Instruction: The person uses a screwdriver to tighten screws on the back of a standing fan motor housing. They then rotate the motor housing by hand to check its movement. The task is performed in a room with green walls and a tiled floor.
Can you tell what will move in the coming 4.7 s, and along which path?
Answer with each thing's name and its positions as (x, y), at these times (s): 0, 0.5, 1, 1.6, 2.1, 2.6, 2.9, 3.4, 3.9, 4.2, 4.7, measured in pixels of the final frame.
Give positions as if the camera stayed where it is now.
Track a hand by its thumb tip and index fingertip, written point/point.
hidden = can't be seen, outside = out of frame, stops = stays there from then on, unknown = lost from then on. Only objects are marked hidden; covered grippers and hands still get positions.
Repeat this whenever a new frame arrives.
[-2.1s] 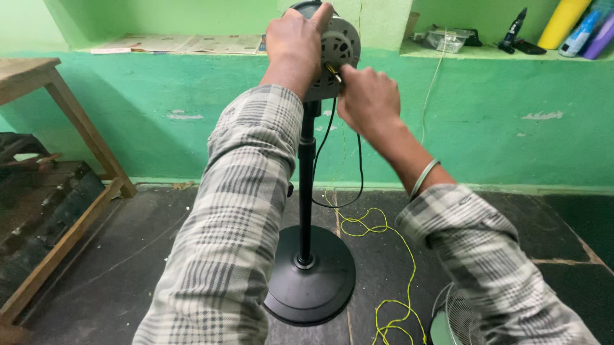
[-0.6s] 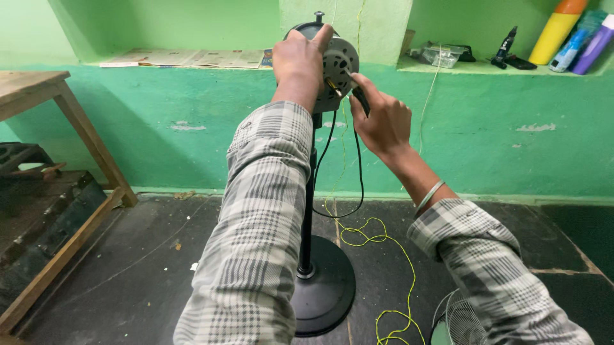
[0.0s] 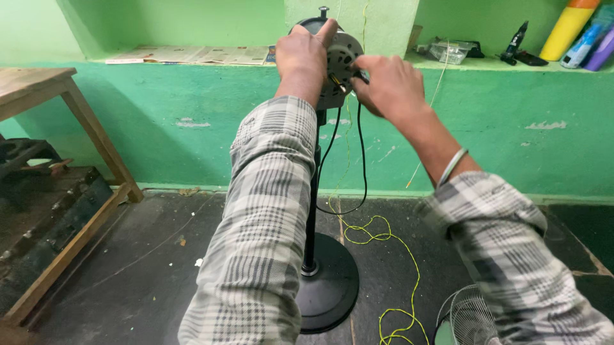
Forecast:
black-handled screwdriver: (361, 75) (355, 80) (360, 79) (356, 87) (359, 77) (357, 74) (355, 80) (358, 74) (359, 86) (359, 79) (359, 78)
left hand: (315, 73)/(329, 21) (317, 75)/(327, 24) (313, 60)/(332, 19) (306, 65)/(331, 18) (307, 63)/(330, 18) (309, 62)/(335, 14) stops

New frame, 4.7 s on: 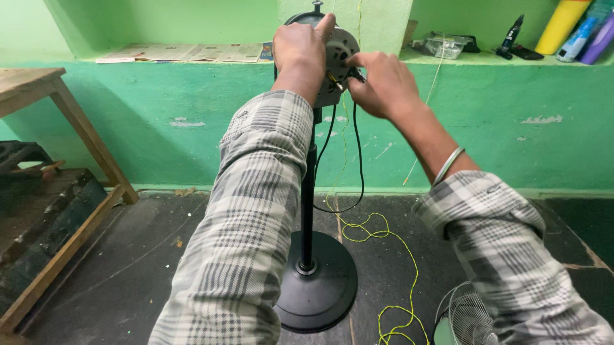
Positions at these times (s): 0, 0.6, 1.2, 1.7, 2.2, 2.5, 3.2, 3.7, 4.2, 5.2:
black-handled screwdriver: (356, 75) (356, 77) (353, 83) (352, 78) (359, 87) (358, 98) (351, 93) (351, 95) (355, 103) (355, 97)
left hand: (309, 58)/(330, 10) (310, 59)/(329, 10) (311, 60)/(330, 8) (310, 61)/(328, 13) (310, 62)/(328, 9) (306, 56)/(327, 9) (306, 61)/(325, 8) (308, 60)/(325, 6) (311, 69)/(324, 12) (310, 73)/(328, 7)
right hand: (352, 82)/(347, 64) (350, 83)/(349, 65) (346, 85)/(347, 67) (350, 83)/(348, 64) (349, 87)/(349, 66) (350, 100)/(351, 76) (346, 100)/(346, 84) (346, 101)/(344, 89) (345, 106)/(348, 92) (343, 94)/(346, 86)

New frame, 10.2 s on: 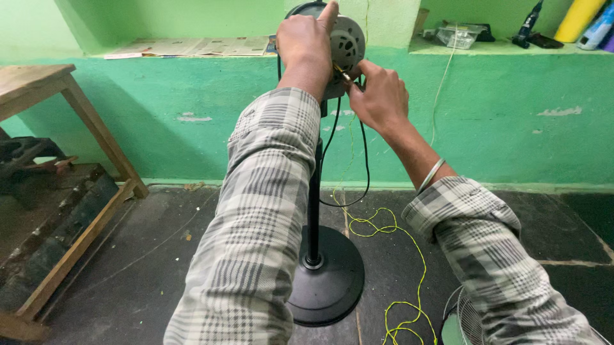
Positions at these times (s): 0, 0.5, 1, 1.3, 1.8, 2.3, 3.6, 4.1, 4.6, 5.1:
right hand: (347, 87)/(352, 82) (350, 81)/(358, 79) (351, 86)/(353, 79) (350, 82)/(354, 74) (347, 91)/(354, 86) (348, 87)/(352, 85) (357, 99)/(352, 81) (348, 102)/(346, 85) (350, 90)/(350, 85) (348, 97)/(352, 87)

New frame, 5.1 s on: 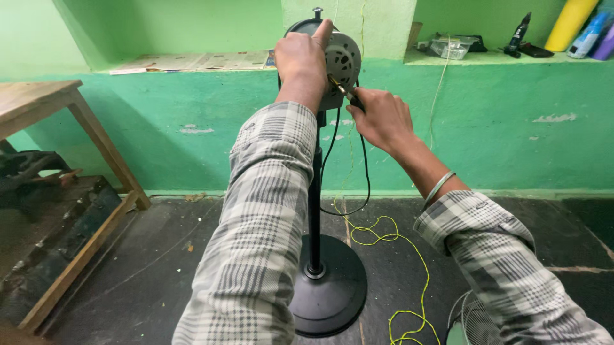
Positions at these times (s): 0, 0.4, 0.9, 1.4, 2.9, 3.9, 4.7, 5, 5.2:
black-handled screwdriver: (355, 101) (362, 106) (355, 103) (346, 92) (354, 94) (343, 113) (346, 109) (352, 95) (346, 111)
left hand: (312, 77)/(326, 18) (313, 74)/(327, 15) (314, 79)/(327, 18) (315, 71)/(329, 19) (314, 92)/(317, 28) (316, 89)/(344, 24) (319, 85)/(344, 22) (319, 88)/(344, 26) (323, 90)/(345, 27)
right hand: (349, 108)/(353, 99) (351, 113)/(352, 101) (346, 107)/(348, 93) (342, 99)/(350, 94) (344, 98)/(353, 92) (340, 112)/(338, 95) (341, 111)/(342, 101) (347, 100)/(345, 90) (343, 113)/(340, 96)

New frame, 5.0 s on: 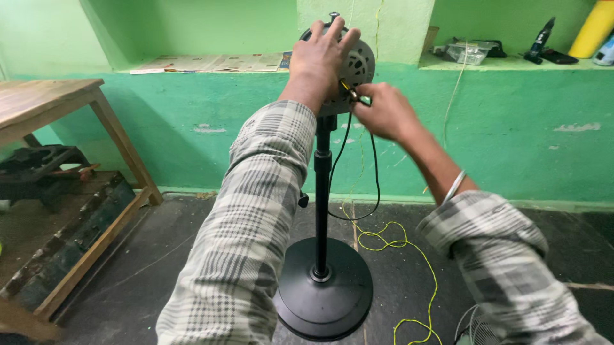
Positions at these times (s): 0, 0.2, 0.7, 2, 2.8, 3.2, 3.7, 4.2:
black-handled screwdriver: (361, 99) (354, 115) (364, 102) (341, 124) (340, 127) (341, 128) (333, 126) (336, 120)
grey pedestal fan motor housing: (341, 66) (342, 66) (343, 65) (337, 72) (337, 72) (332, 76) stops
left hand: (328, 92)/(355, 30) (332, 93)/(356, 31) (335, 94)/(358, 28) (331, 119)/(341, 128) (341, 130)/(342, 139) (341, 128)/(343, 137) (342, 126)/(324, 122) (342, 124)/(328, 108)
right hand: (355, 104)/(354, 94) (351, 117)/(348, 100) (355, 108)/(353, 95) (341, 130)/(351, 115) (375, 78)/(363, 45) (340, 64)/(330, 46) (330, 59)/(332, 44) (330, 59)/(334, 43)

